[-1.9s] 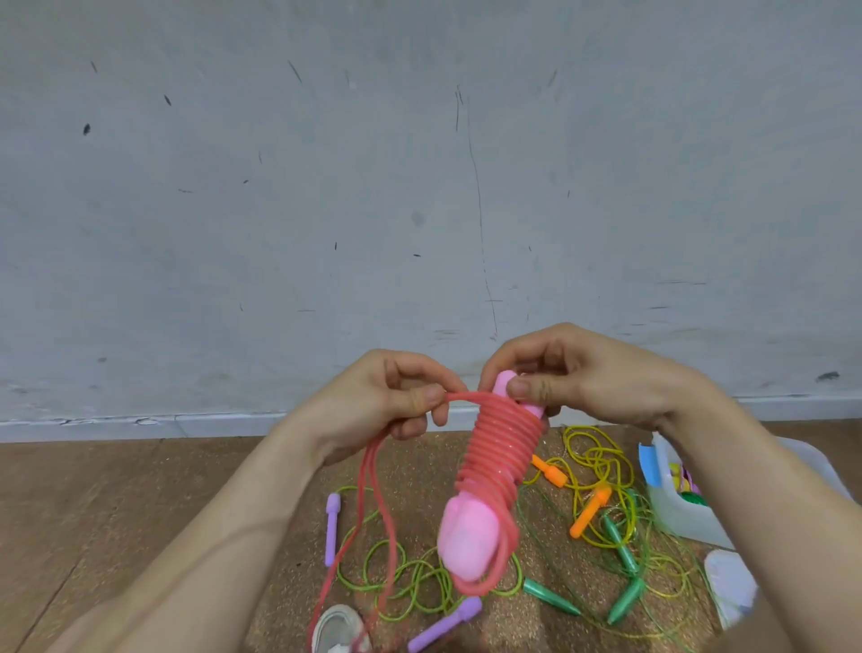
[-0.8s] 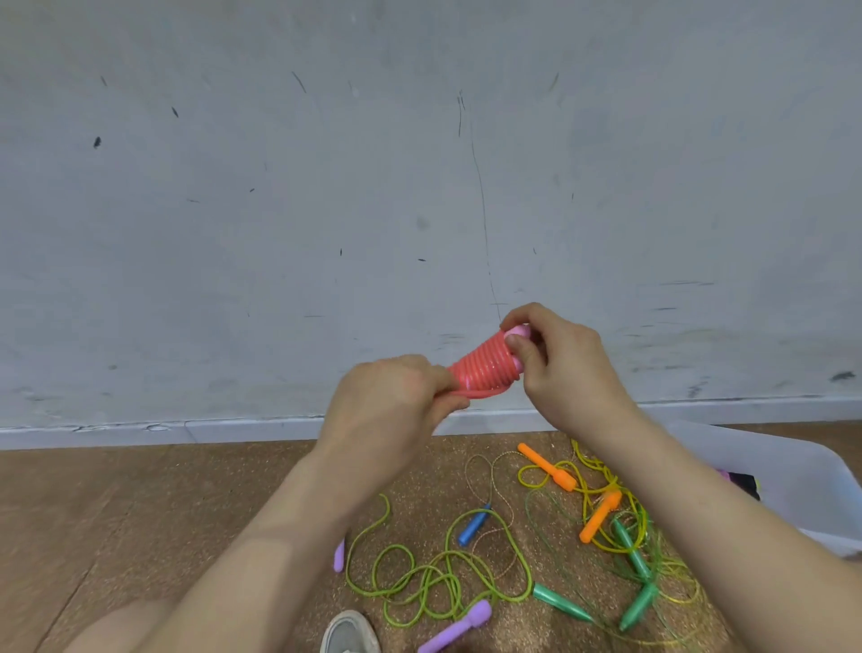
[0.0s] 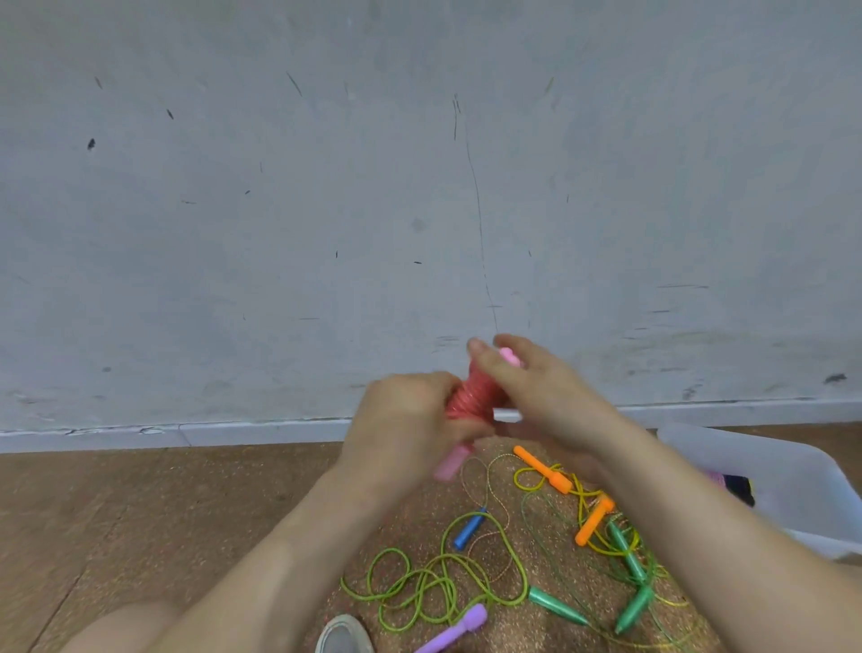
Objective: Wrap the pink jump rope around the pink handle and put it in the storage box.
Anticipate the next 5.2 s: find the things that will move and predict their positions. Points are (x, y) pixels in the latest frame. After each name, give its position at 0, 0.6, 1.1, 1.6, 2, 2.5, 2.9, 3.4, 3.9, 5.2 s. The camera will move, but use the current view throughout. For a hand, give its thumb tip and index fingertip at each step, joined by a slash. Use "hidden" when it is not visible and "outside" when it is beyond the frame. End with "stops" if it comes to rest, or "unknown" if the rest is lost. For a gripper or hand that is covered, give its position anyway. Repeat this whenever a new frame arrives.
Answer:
pink jump rope with pink handles: (474, 400) (509, 422) (515, 418) (518, 403) (515, 384) (516, 398) (519, 385) (525, 385) (516, 380) (469, 452)
left hand: (493, 421)/(461, 407) (478, 419)/(461, 393) (466, 410)/(484, 398) (497, 393)/(497, 407) (512, 381)/(512, 404) (503, 406)/(505, 405) (498, 410)/(495, 382) (518, 401)/(513, 422) (520, 420)/(512, 419) (461, 474)/(470, 405)
right hand: (468, 345)/(485, 332) (493, 371)/(471, 347) (494, 372)/(476, 349) (515, 351)/(486, 322) (525, 324)/(493, 279) (503, 353)/(498, 323) (499, 335)/(482, 308) (512, 338)/(469, 301) (498, 354)/(507, 339) (440, 505)/(453, 462)

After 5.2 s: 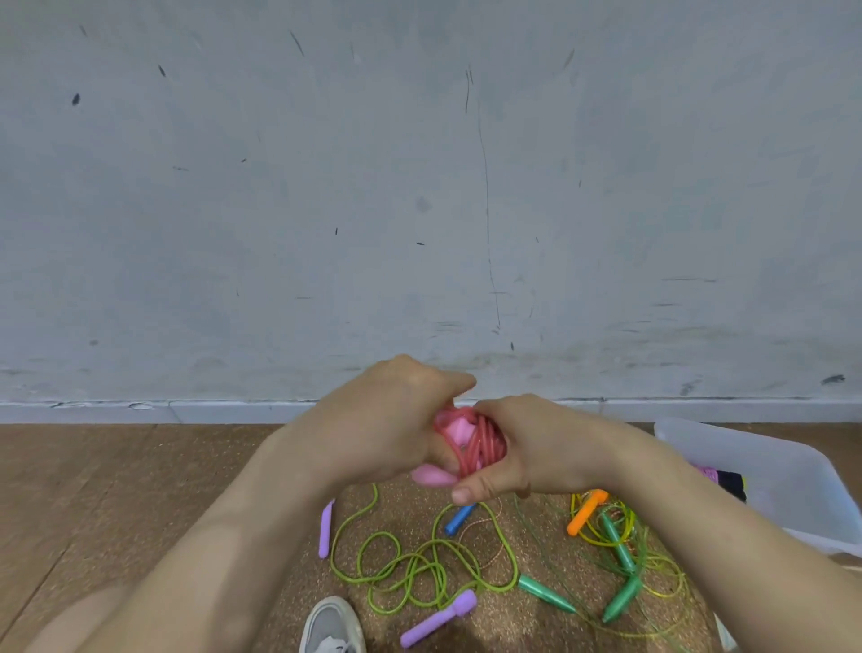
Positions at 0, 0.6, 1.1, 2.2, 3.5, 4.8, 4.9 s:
pink jump rope with pink handles: (471, 442) (487, 404) (480, 418) (486, 435) (518, 443) (496, 447) (473, 430)
left hand: (462, 464)/(474, 393) (455, 388)/(461, 398) (422, 458)/(425, 453) (448, 416)/(463, 414) (452, 400)/(462, 385) (420, 343)/(418, 357) (430, 338)/(428, 354)
right hand: (440, 496)/(454, 451) (475, 419)/(501, 408) (467, 434)/(492, 420) (474, 442)/(492, 443) (476, 414)/(493, 451) (469, 458)/(481, 447) (446, 452)/(492, 436)

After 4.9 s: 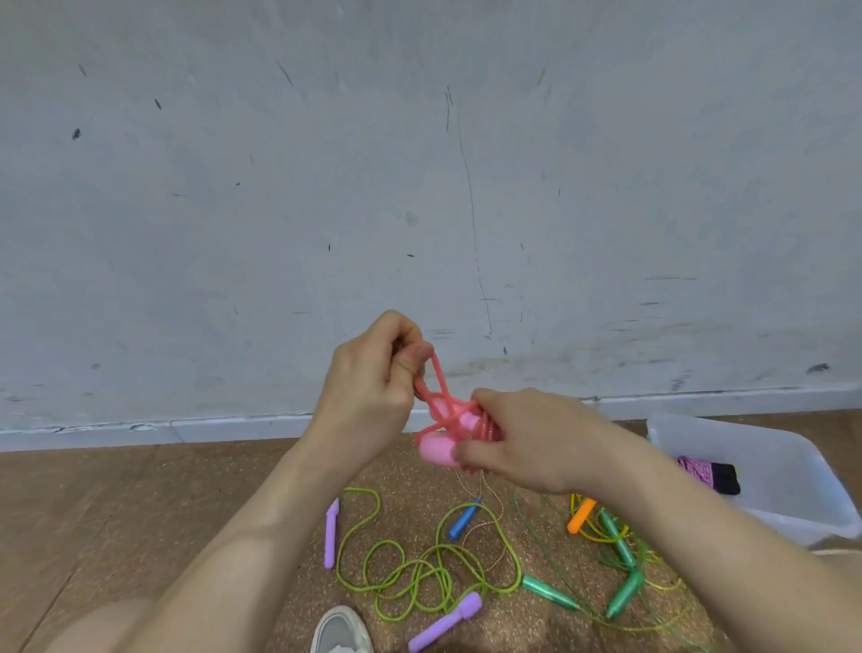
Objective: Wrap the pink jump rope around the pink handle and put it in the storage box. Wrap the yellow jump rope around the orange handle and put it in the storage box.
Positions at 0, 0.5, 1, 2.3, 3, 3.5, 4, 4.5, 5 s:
pink jump rope with pink handles: (465, 428) (497, 459) (711, 481) (730, 466) (712, 459) (696, 458) stops
yellow jump rope with orange handles: (590, 517) (590, 517) (590, 517) (590, 517) (590, 517) (590, 517) (623, 443) (615, 452) (666, 399)
green jump rope with green handles: (618, 541) (618, 541) (618, 541) (618, 541) (618, 541) (618, 541) (618, 541) (618, 541) (642, 498)
left hand: (421, 344)/(419, 359) (510, 348)/(509, 354) (728, 420)/(719, 364) (700, 464)/(710, 445) (690, 461)/(698, 462) (606, 551)/(612, 534) (615, 528)/(600, 530) (580, 515)/(576, 493) (564, 383)/(576, 374)
right hand: (440, 450)/(483, 434) (460, 409)/(459, 387) (737, 366)/(693, 337) (754, 471)/(735, 452) (705, 486)/(692, 474) (649, 548)/(640, 517) (626, 563)/(611, 551) (639, 534)/(630, 502) (591, 370)/(597, 376)

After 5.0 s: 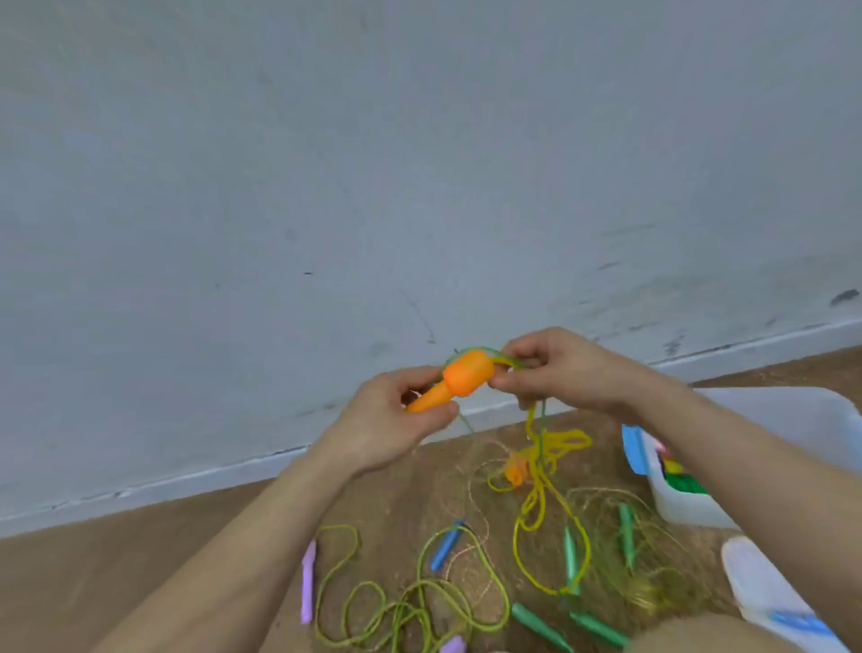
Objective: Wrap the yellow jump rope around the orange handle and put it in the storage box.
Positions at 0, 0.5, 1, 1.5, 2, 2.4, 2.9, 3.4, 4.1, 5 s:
yellow jump rope with orange handles: (519, 444) (306, 471) (293, 496) (320, 517) (263, 423) (257, 493) (274, 524) (265, 484) (172, 535) (306, 495)
green jump rope with green handles: (571, 545) (507, 411) (423, 607) stops
left hand: (455, 407)/(464, 395) (27, 381)/(67, 374) (50, 419)/(63, 429) (119, 424)/(169, 453) outside (141, 577)/(178, 493) (145, 444)/(146, 466) (14, 436)/(17, 413) outside (259, 620)/(282, 615)
right hand: (491, 383)/(497, 390) (413, 317)/(429, 321) (217, 471)/(235, 464) (162, 496)/(188, 479) (377, 362)/(358, 362) (165, 338)/(147, 365) (286, 379)/(284, 312) (331, 368)/(309, 370) (47, 560)/(76, 491) (115, 357)/(63, 400)

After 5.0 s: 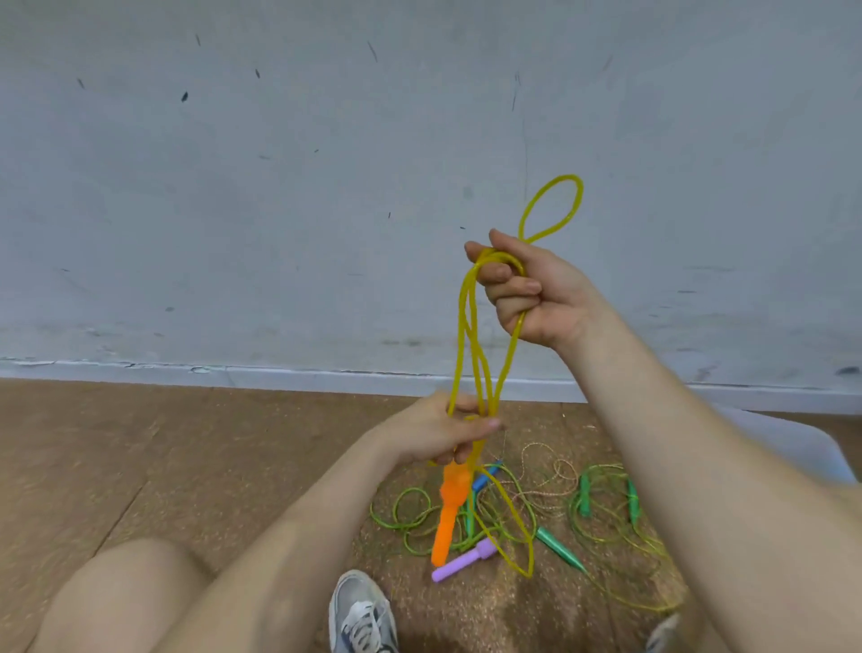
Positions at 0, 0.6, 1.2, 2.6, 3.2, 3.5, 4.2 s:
yellow jump rope with orange handles: (482, 377) (400, 436) (441, 329) (575, 432) (611, 373) (577, 398) (511, 374)
left hand: (500, 422)/(504, 427) (396, 276)/(396, 312) (214, 355)/(237, 356) (426, 431)/(430, 406) (463, 523)/(482, 485) (491, 388)/(499, 369) (516, 312)/(525, 322)
right hand: (487, 239)/(469, 253) (470, 317)/(465, 326) (592, 290)/(577, 297) (577, 360)/(572, 379) (655, 284)/(612, 281) (591, 313)/(569, 307) (512, 300)/(495, 298)

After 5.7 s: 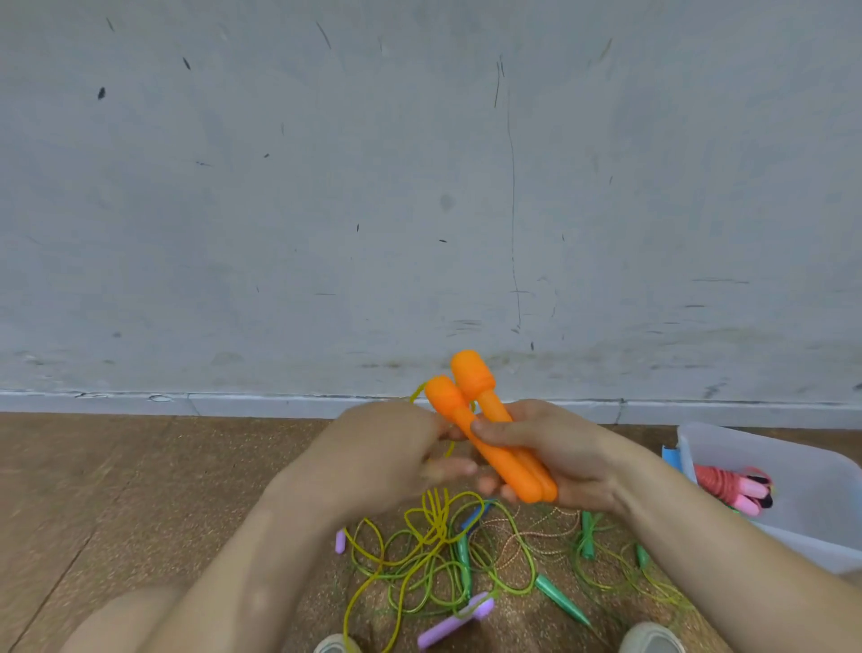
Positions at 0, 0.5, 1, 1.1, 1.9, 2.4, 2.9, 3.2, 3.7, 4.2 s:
yellow jump rope with orange handles: (482, 438) (475, 447) (468, 435) (468, 433) (477, 390) (455, 478) (438, 495) (430, 541) (458, 428) (495, 385)
left hand: (478, 449)/(460, 438) (465, 359)/(464, 372) (466, 357)/(462, 374) (473, 374)/(472, 360) (466, 426)/(460, 415) (484, 465)/(481, 436) (482, 483)/(512, 458) (455, 523)/(460, 491) (467, 436)/(464, 449) (488, 416)/(496, 433)
right hand: (463, 431)/(447, 438) (470, 491)/(427, 467) (471, 392)/(448, 462) (480, 386)/(459, 465) (496, 406)/(504, 406) (450, 472)/(466, 449) (466, 480)/(475, 459) (459, 541)/(468, 514) (479, 450)/(510, 476) (509, 389)/(549, 405)

